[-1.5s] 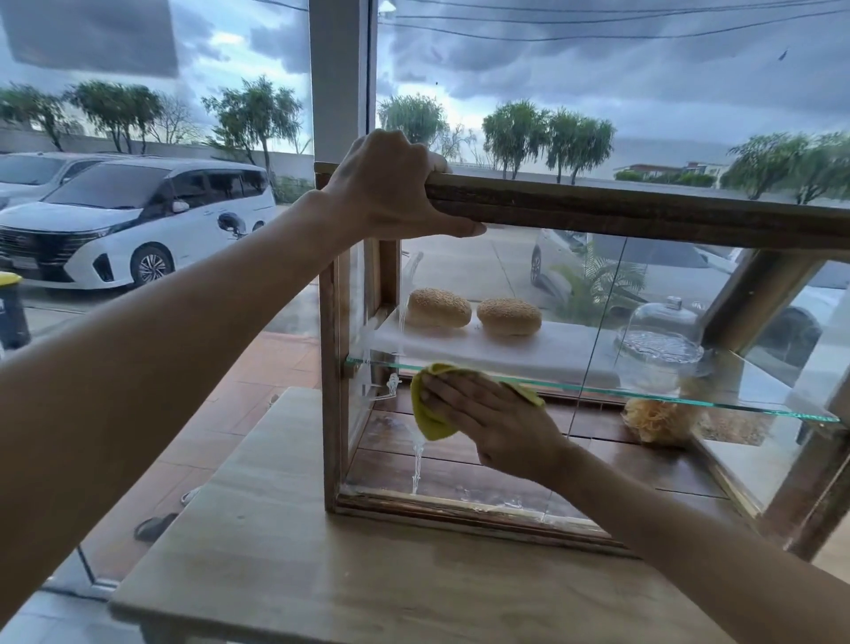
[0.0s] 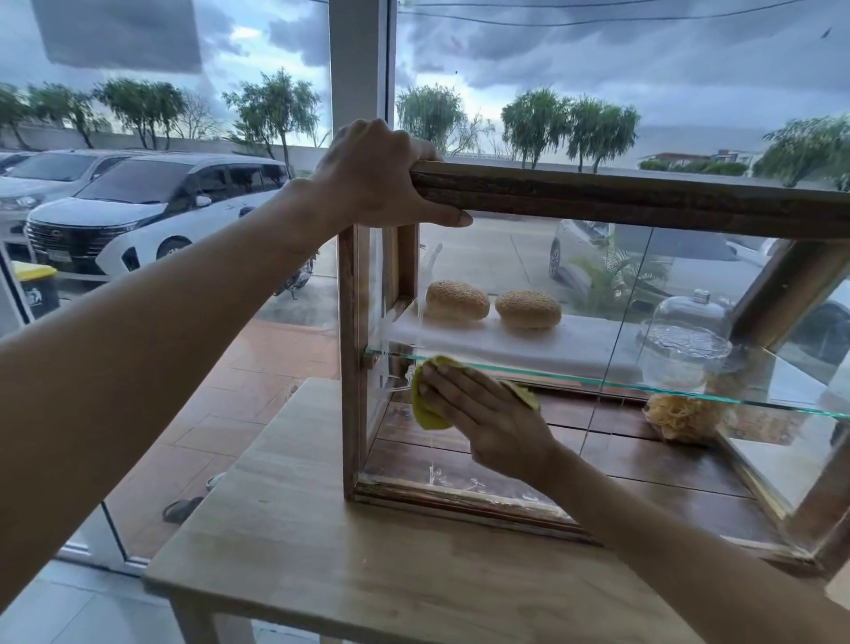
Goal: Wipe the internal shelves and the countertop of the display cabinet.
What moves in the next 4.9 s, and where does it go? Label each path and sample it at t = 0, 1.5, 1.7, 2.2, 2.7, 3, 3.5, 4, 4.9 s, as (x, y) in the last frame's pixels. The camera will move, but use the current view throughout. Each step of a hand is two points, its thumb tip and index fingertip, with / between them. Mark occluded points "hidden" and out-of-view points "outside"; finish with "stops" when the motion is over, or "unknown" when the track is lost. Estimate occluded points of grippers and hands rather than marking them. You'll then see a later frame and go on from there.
yellow cleaning cloth: (456, 394) (471, 280) (434, 269) (402, 313) (399, 438) (400, 475) (462, 307) (405, 260) (397, 413)
right hand: (476, 401)/(430, 375) (488, 299)/(446, 259) (450, 292)/(408, 250) (411, 332)/(373, 298) (401, 439)/(374, 424) (400, 484)/(379, 469) (478, 326)/(437, 288) (424, 288)/(377, 240) (395, 419)/(369, 399)

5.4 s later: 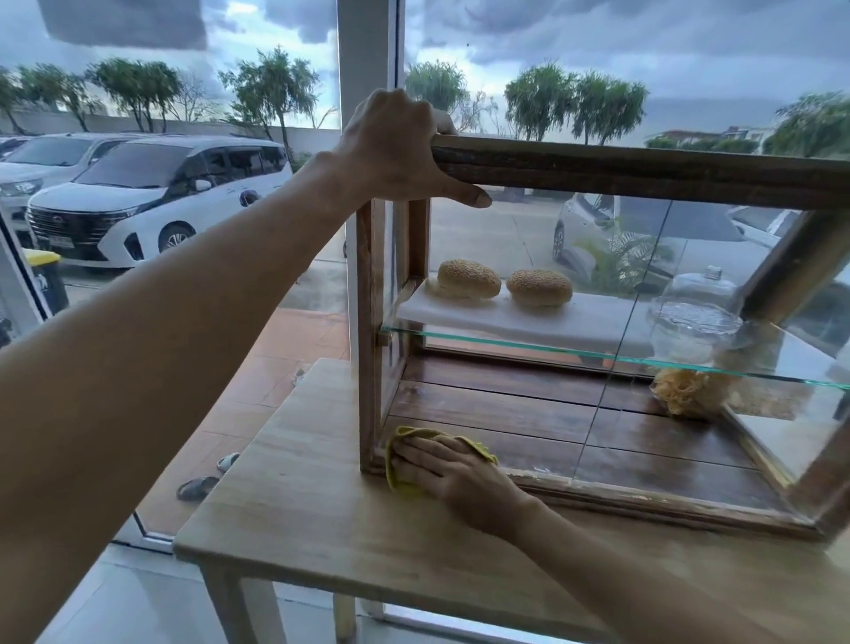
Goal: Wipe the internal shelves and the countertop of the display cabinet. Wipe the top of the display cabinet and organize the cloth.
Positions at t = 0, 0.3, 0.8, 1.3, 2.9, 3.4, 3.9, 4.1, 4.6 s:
yellow cleaning cloth: (428, 459) (537, 409) (527, 474) (595, 425) (462, 501) (466, 481) (468, 464) (415, 461) (401, 501)
right hand: (429, 470)/(400, 457) (561, 421)/(513, 392) (524, 486)/(493, 462) (598, 448)/(587, 399) (469, 489)/(466, 458) unknown

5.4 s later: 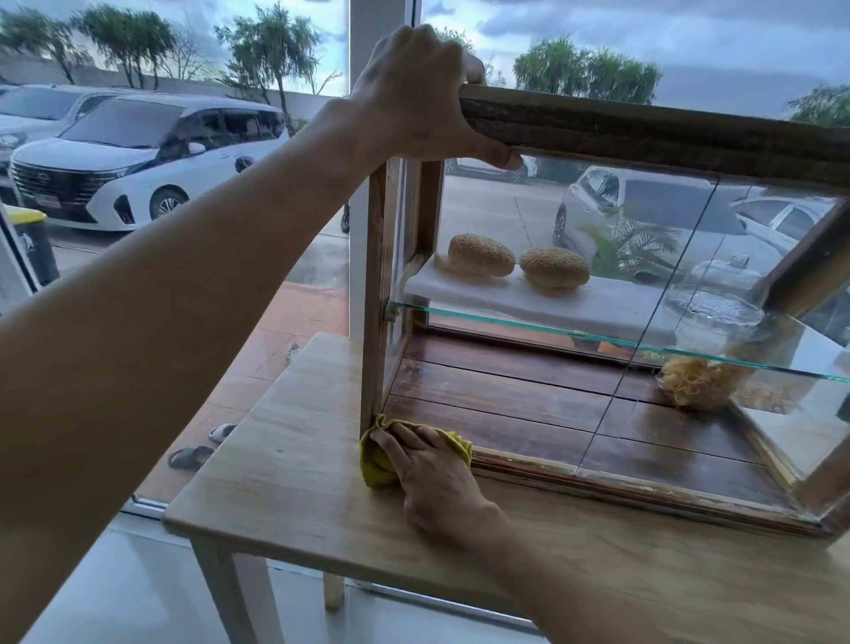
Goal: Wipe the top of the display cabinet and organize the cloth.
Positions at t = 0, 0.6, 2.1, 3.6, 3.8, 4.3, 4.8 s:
yellow cleaning cloth: (405, 453) (476, 467) (566, 238) (716, 355) (814, 404) outside outside
left hand: (525, 155)/(462, 97) (522, 157)/(464, 94) (505, 162)/(476, 86) (760, 262)/(691, 266) (766, 422)/(734, 375) outside outside
right hand: (400, 471)/(370, 415) (483, 493)/(441, 439) (592, 276)/(580, 235) (711, 295)/(719, 297) (812, 347)/(824, 367) outside outside

